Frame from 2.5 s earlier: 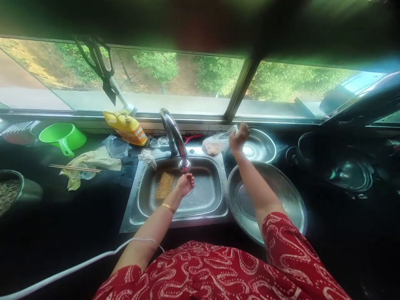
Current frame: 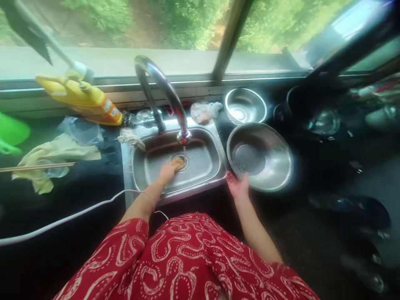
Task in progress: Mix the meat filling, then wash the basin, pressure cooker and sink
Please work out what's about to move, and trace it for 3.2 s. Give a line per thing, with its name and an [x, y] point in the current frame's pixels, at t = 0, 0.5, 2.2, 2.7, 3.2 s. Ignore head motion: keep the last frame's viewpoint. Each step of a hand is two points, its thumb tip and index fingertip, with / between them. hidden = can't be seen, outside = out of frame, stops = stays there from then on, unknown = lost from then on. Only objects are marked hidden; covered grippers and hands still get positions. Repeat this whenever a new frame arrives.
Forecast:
large stainless steel basin: [259, 157] [227, 146] [210, 149] [213, 149] [197, 150]
yellow-orange sponge: [177, 163] [199, 155] [209, 175] [211, 173] [187, 165]
left hand: [178, 166]/[180, 162] [193, 164]/[197, 154] [196, 184]/[207, 179] [196, 182]/[209, 177] [189, 178]/[197, 171]
right hand: [245, 172]/[236, 170] [224, 183]/[223, 180] [216, 178]/[217, 178] [219, 176]/[223, 174] [215, 166]/[224, 157]

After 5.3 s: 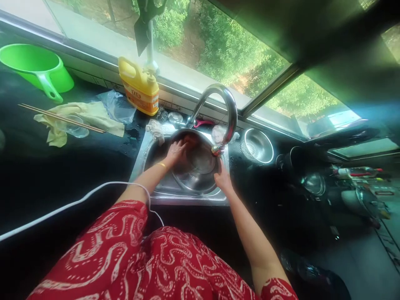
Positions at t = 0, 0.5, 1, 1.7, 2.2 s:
large stainless steel basin: [193, 161] [189, 161] [191, 158] [216, 168] [222, 171]
yellow-orange sponge: [186, 144] [195, 178] [199, 173] [206, 164] [195, 166]
left hand: [183, 152]/[188, 146] [185, 182]/[195, 176] unknown
right hand: [216, 175]/[220, 159] [213, 176]/[218, 159] [212, 178]/[219, 160] [236, 180]/[244, 163] [246, 178]/[246, 173]

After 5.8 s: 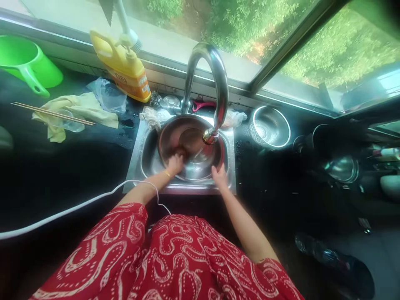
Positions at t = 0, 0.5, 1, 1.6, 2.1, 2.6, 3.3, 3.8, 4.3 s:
large stainless steel basin: [191, 148] [203, 151] [197, 146] [186, 149] [184, 150] [196, 151] [195, 147] [184, 152] [195, 150]
yellow-orange sponge: [180, 154] [185, 155] [195, 165] hidden hidden [180, 147] [163, 149] [201, 130] [169, 133]
left hand: [184, 159]/[185, 156] [185, 162]/[188, 162] [195, 170]/[199, 167] [177, 157]/[177, 151] [188, 131]/[188, 120] [178, 153]/[180, 153] [162, 158]/[165, 156] [193, 141]/[203, 139] [167, 141]/[171, 135]
right hand: [214, 164]/[220, 159] [226, 146]/[230, 138] [225, 159]/[228, 149] [217, 157]/[218, 153] [211, 161]/[214, 155] [223, 138]/[227, 127] [222, 148]/[217, 151] [211, 148]/[206, 145] [228, 147]/[229, 137]

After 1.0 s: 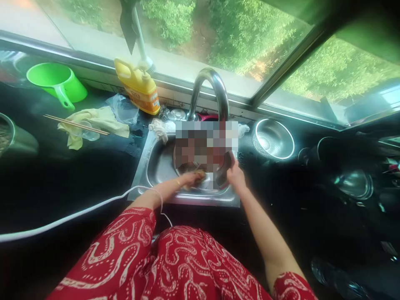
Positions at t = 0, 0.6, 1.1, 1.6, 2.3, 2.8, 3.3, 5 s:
large stainless steel basin: [201, 157] [190, 159] [188, 160] [200, 161] [199, 157] [189, 162] [199, 160] hidden
yellow-orange sponge: [199, 176] hidden hidden [185, 157] [169, 159] [204, 142] [175, 144] [206, 147]
left hand: [198, 180]/[202, 178] [181, 167]/[182, 161] [193, 143]/[193, 132] [182, 163]/[185, 163] [168, 168]/[170, 166] [197, 151]/[207, 150] [173, 151]/[176, 145] [202, 158]/[205, 150]
right hand: [228, 170]/[232, 161] [220, 168]/[221, 164] [215, 172]/[217, 165] [226, 150]/[229, 139] [225, 160]/[220, 162] [215, 159]/[210, 156] [231, 158]/[231, 148] unknown

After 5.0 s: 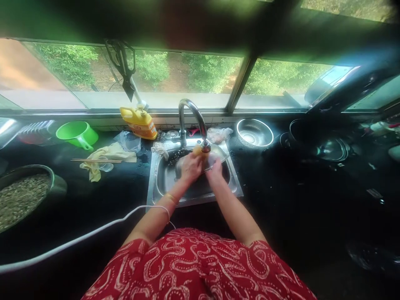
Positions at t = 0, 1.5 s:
yellow-orange sponge: [199, 151] [187, 155]

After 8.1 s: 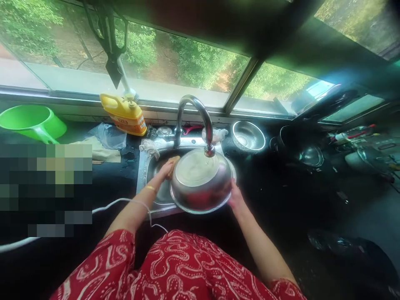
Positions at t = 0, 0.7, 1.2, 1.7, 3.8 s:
large stainless steel basin: [202, 181] [191, 181] [216, 178] hidden [149, 167]
yellow-orange sponge: [174, 161] [223, 172] [191, 161] [194, 154] [195, 193]
left hand: [176, 163]/[177, 162] [220, 173]/[221, 172] [191, 164]/[192, 162] [196, 157]/[196, 154] [134, 229]/[123, 224]
right hand: [230, 177]/[227, 178] [216, 175]/[212, 176] [237, 175]/[232, 179] unknown

